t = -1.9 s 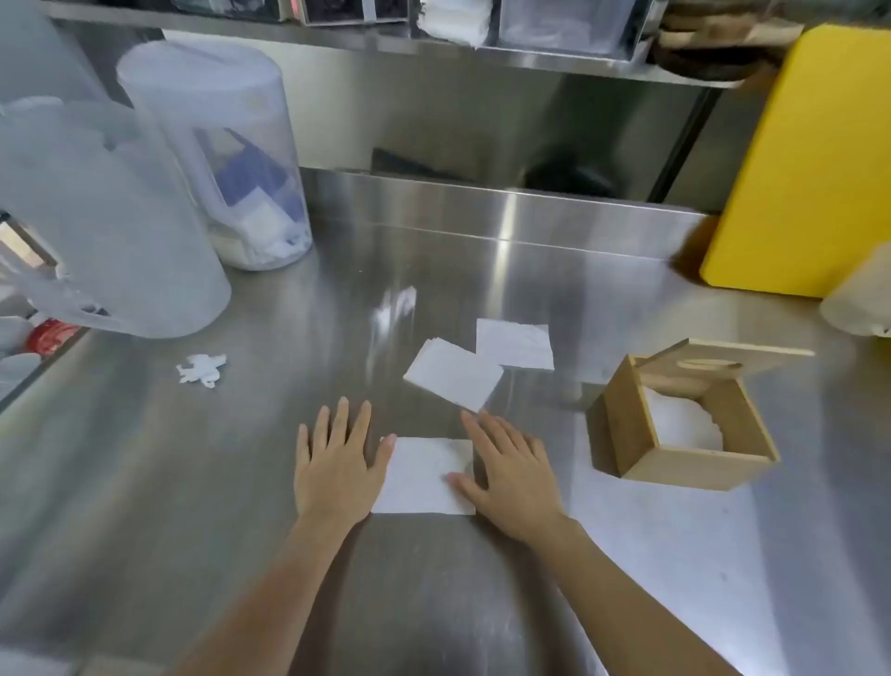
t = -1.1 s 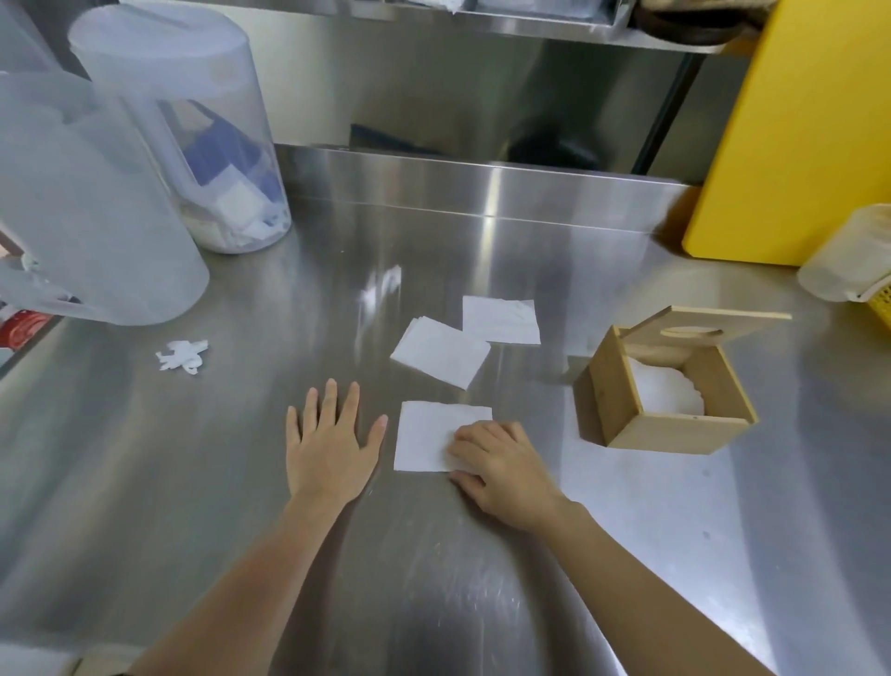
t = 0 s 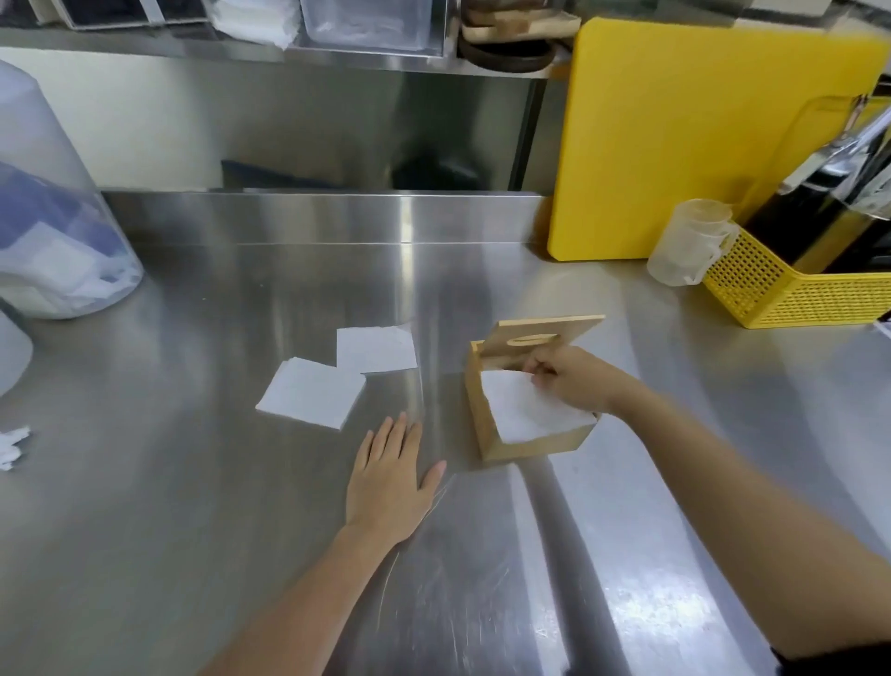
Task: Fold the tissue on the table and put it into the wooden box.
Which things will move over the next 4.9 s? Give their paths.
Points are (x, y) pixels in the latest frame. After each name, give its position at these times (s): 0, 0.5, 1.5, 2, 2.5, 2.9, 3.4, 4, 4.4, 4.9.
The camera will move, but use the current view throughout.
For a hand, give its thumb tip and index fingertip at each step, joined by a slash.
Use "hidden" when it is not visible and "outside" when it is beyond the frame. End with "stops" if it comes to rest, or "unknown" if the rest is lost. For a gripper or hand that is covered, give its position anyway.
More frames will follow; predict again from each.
white folded tissue: (533, 404) (513, 395) (527, 393) (527, 393) hidden hidden hidden hidden hidden hidden
white folded tissue: (312, 392) (312, 392) (304, 391) (316, 401) (453, 410) (515, 392) (515, 397) (526, 394) (533, 391) (533, 391)
left hand: (441, 458)/(417, 409) (435, 452)/(408, 440) (281, 461)/(253, 452) (283, 465)/(254, 454) (418, 446)/(389, 406) (459, 447)/(426, 408) (454, 453)/(422, 426) (374, 435)/(345, 396) (327, 434)/(299, 397) (329, 434)/(302, 402)
right hand: (544, 373)/(528, 384) (535, 375)/(516, 368) (324, 421)/(326, 392) (373, 430)/(365, 433) (472, 384)/(456, 375) (552, 364)/(532, 360) (549, 372)/(528, 367) (485, 384)/(485, 375) (384, 377)/(378, 350) (400, 386)/(406, 401)

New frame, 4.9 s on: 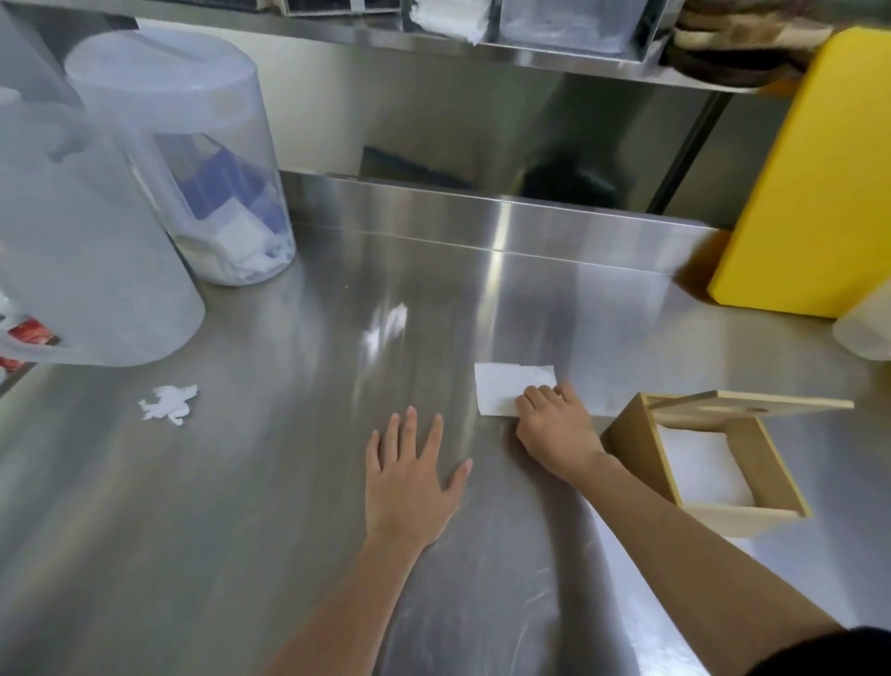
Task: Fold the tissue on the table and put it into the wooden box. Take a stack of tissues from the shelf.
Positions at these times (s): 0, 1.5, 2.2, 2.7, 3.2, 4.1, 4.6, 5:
white folded tissue: (514, 389) (679, 465) (674, 458) (691, 467) (724, 467) stops
stack of white tissues: (451, 15) (451, 15) (451, 15) (451, 15) (451, 15) (449, 0) (450, 27) (445, 56)
left hand: (465, 459)/(434, 414) (544, 464)/(492, 422) (548, 472)/(498, 430) (558, 479)/(509, 419) (526, 307)/(497, 290) outside outside/(424, 7) (400, 2)/(435, 52)
right hand: (540, 420)/(542, 436) (696, 431)/(685, 429) (676, 459)/(663, 448) (660, 465)/(648, 434) (559, 362)/(539, 322) outside outside/(477, 15) (458, 50)/(462, 62)

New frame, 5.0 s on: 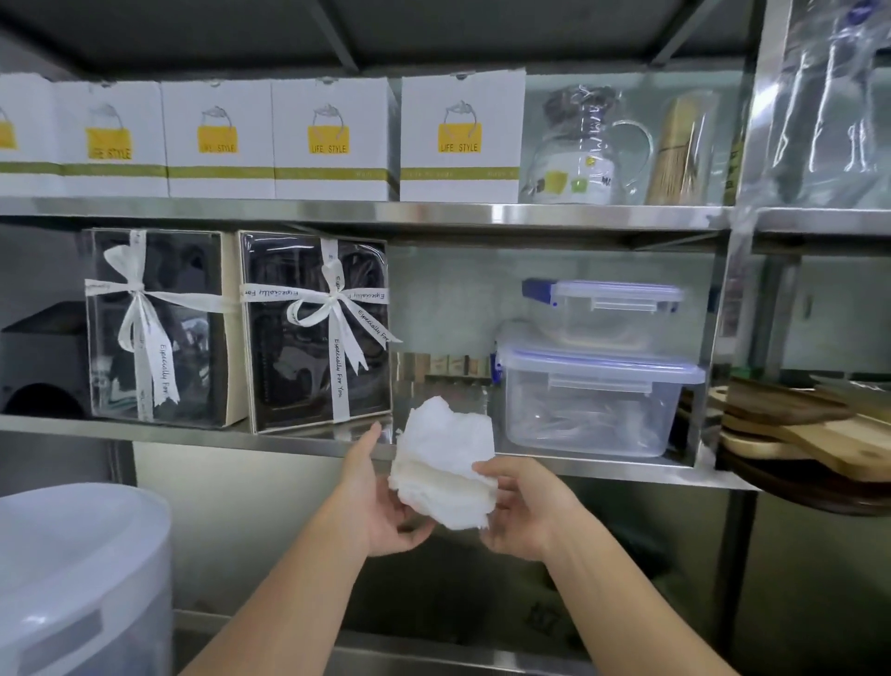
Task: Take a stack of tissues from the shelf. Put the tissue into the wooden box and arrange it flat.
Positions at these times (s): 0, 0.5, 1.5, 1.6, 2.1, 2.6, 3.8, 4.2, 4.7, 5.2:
stack of white tissues: (444, 464) (477, 572) hidden hidden hidden hidden hidden hidden hidden hidden
left hand: (389, 425)/(432, 469) (400, 496)/(456, 558) unknown
right hand: (463, 479)/(467, 479) (529, 569)/(497, 557) unknown

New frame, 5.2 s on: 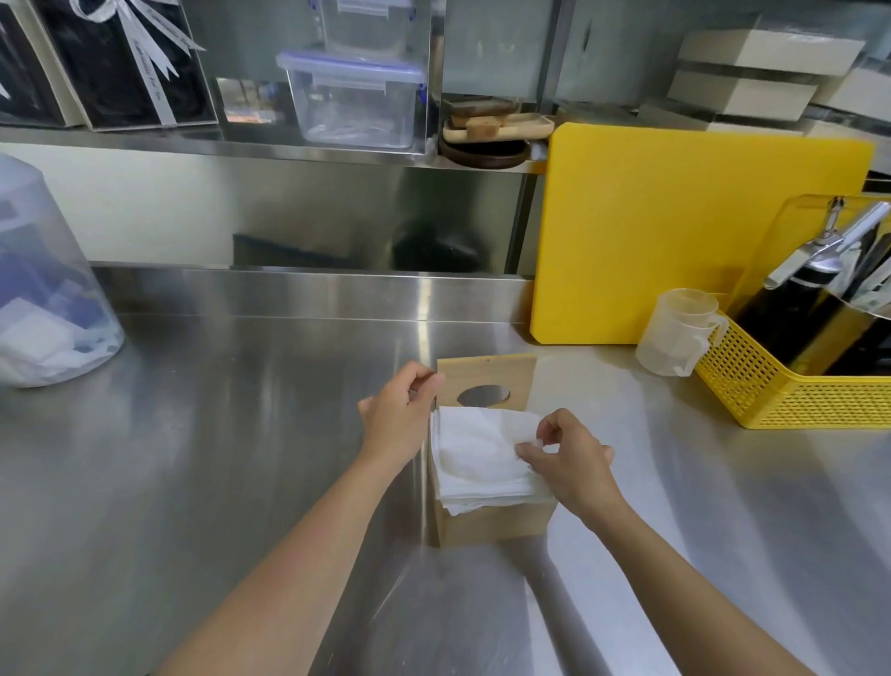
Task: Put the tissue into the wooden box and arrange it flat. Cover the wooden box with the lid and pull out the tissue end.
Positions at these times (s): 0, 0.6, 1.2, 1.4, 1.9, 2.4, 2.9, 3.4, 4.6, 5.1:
left hand: (437, 369)/(440, 388) (484, 469)/(473, 467) (491, 461)/(484, 438) (496, 468)/(491, 442) (489, 477)/(485, 456) (477, 473)/(453, 465) (481, 481)/(462, 466) (447, 461)/(445, 465) (456, 362)/(465, 389) (470, 486)/(462, 425)
right hand: (522, 437)/(536, 436) (521, 430)/(535, 426) (524, 430)/(536, 414) (526, 434)/(534, 421) (531, 441)/(508, 412) (524, 443)/(515, 434) (509, 476)/(506, 446) (509, 484)/(520, 473) (538, 367)/(520, 396) (524, 469)/(517, 426)

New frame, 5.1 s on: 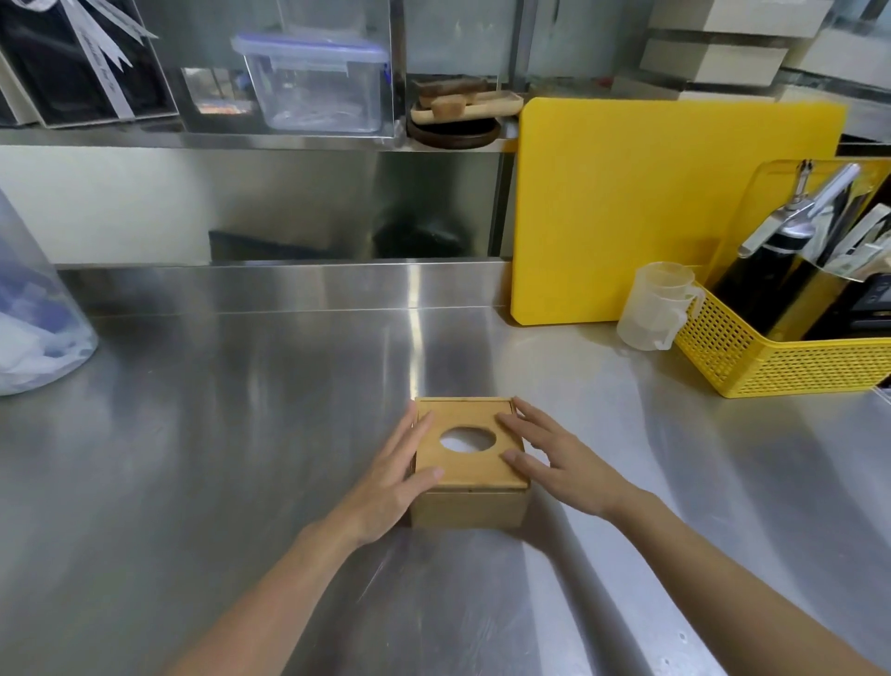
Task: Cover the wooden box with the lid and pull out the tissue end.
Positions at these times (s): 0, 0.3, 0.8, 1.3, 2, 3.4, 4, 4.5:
left hand: (447, 468)/(439, 409) (443, 475)/(443, 415) (444, 472)/(445, 420) (443, 474)/(448, 421) (446, 478)/(449, 425) (456, 407)/(460, 414) (465, 394)/(456, 419) (464, 404)/(458, 420)
right hand: (502, 448)/(495, 407) (491, 451)/(490, 425) (494, 447)/(449, 430) (472, 433)/(474, 432) (454, 437)/(470, 447) (480, 422)/(482, 432) (459, 426)/(482, 404) (507, 413)/(497, 417)

